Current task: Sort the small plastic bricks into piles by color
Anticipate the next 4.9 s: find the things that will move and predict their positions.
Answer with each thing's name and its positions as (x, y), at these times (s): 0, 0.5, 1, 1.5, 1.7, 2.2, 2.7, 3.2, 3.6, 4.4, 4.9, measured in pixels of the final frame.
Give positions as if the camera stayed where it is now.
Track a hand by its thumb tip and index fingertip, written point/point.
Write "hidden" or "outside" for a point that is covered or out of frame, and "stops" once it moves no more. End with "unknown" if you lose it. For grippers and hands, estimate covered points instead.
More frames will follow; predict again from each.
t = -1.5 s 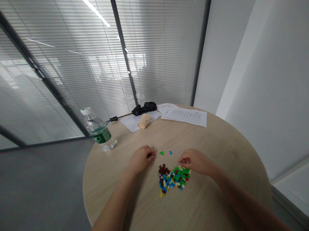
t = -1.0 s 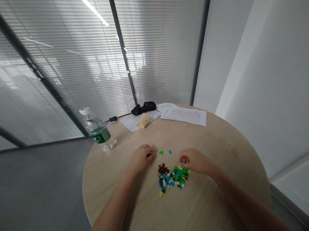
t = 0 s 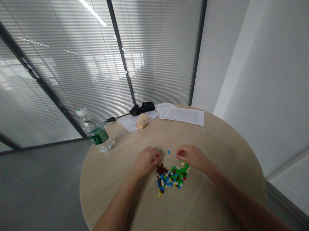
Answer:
left hand: (159, 158)/(162, 159) (161, 159)/(163, 160) (162, 159)/(163, 160) (161, 159)/(163, 161) (160, 158)/(163, 160) (159, 163)/(163, 164) (161, 165)/(162, 166) (144, 153)/(145, 155) (144, 156)/(146, 156) (152, 154)/(153, 156) (160, 158)/(162, 160)
right hand: (177, 157)/(177, 158) (173, 153)/(173, 153) (175, 153)/(173, 154) (174, 156)/(171, 156) (173, 156)/(171, 157) (174, 157)/(170, 155) (174, 158)/(170, 156) (175, 157)/(171, 155) (175, 158)/(172, 158) (173, 167)/(172, 169) (173, 167)/(172, 167)

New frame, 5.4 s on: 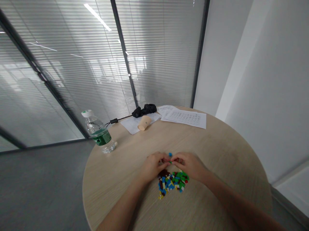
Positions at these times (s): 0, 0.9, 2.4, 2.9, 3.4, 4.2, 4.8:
small green brick: (170, 162) (160, 154) hidden hidden hidden hidden hidden
left hand: (169, 164)/(169, 163) (159, 156)/(159, 154) (161, 155)/(164, 154) (172, 160)/(170, 159) (171, 158)/(170, 159) (159, 153)/(160, 154) (157, 152)/(160, 150)
right hand: (173, 162)/(170, 163) (176, 158)/(172, 160) (181, 160)/(180, 162) (171, 158)/(171, 161) (172, 157)/(171, 161) (180, 154)/(177, 154) (190, 163)/(185, 165)

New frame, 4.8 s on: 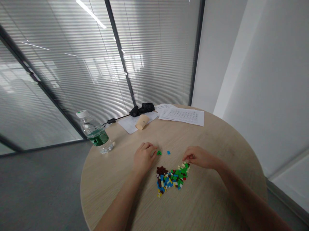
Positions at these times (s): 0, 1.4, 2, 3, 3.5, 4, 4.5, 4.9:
small brown brick: hidden hidden (162, 167) (156, 157) (146, 156) (146, 156) hidden hidden
left hand: (156, 151)/(158, 149) (161, 158)/(165, 158) (159, 169)/(164, 170) (153, 158)/(154, 160) (144, 156)/(144, 157) (143, 154)/(143, 155) (145, 153)/(145, 156) (154, 165)/(157, 168)
right hand: (189, 161)/(184, 163) (177, 152)/(176, 150) (178, 154)/(174, 153) (178, 154)/(174, 154) (177, 155)/(174, 154) (177, 156)/(173, 156) stops

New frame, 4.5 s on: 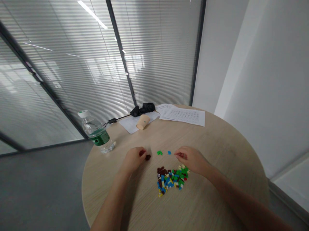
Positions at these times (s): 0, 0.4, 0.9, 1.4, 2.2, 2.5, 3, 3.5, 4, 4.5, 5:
left hand: (145, 153)/(146, 156) (155, 165)/(157, 168) (154, 169)/(161, 171) (155, 166)/(156, 168) (148, 154)/(149, 156) (148, 155)/(149, 157) (153, 154)/(155, 156) (158, 159)/(161, 161) (160, 161)/(162, 162) stops
right hand: (177, 156)/(174, 156) (177, 157)/(174, 158) (177, 158)/(174, 158) (177, 158)/(174, 158) (177, 158)/(174, 158) (177, 158)/(174, 159) (181, 165)/(179, 167) (179, 164)/(178, 166) (181, 152)/(179, 152) stops

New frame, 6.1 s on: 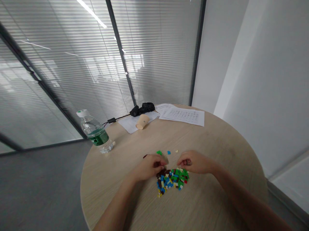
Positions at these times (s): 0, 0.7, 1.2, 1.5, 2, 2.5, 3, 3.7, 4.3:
small cream brick: hidden (175, 165) (181, 152) stops
left hand: (162, 168)/(166, 169) (163, 166)/(166, 167) (163, 166)/(166, 167) (163, 166)/(165, 168) (163, 167)/(165, 168) (161, 167)/(164, 169) (161, 168)/(164, 170) (166, 168)/(166, 169) (160, 161)/(161, 163)
right hand: (183, 168)/(178, 170) (179, 166)/(176, 168) (182, 154)/(179, 152) (182, 152)/(180, 150) (181, 152)/(179, 149) (181, 151)/(180, 151) (175, 171)/(169, 172) (172, 168)/(171, 169) (173, 162)/(170, 163)

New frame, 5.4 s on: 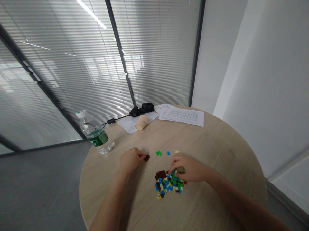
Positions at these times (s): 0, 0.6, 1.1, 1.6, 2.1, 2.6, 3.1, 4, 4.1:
small green brick: hidden (171, 171) (172, 161) (169, 159) (159, 152) stops
left hand: (144, 155)/(144, 158) (144, 155)/(144, 158) (163, 159)/(164, 158) (165, 159)/(166, 160) (157, 151)/(156, 152) (157, 151)/(156, 152) (157, 161)/(160, 162) (160, 175)/(163, 173) (160, 174)/(163, 173)
right hand: (176, 175)/(168, 176) (173, 173)/(172, 173) (173, 162)/(170, 162) (172, 161)/(171, 162) (178, 154)/(176, 155) (182, 159)/(180, 161) (191, 173)/(183, 169) (177, 168)/(175, 169) (177, 168)/(175, 169)

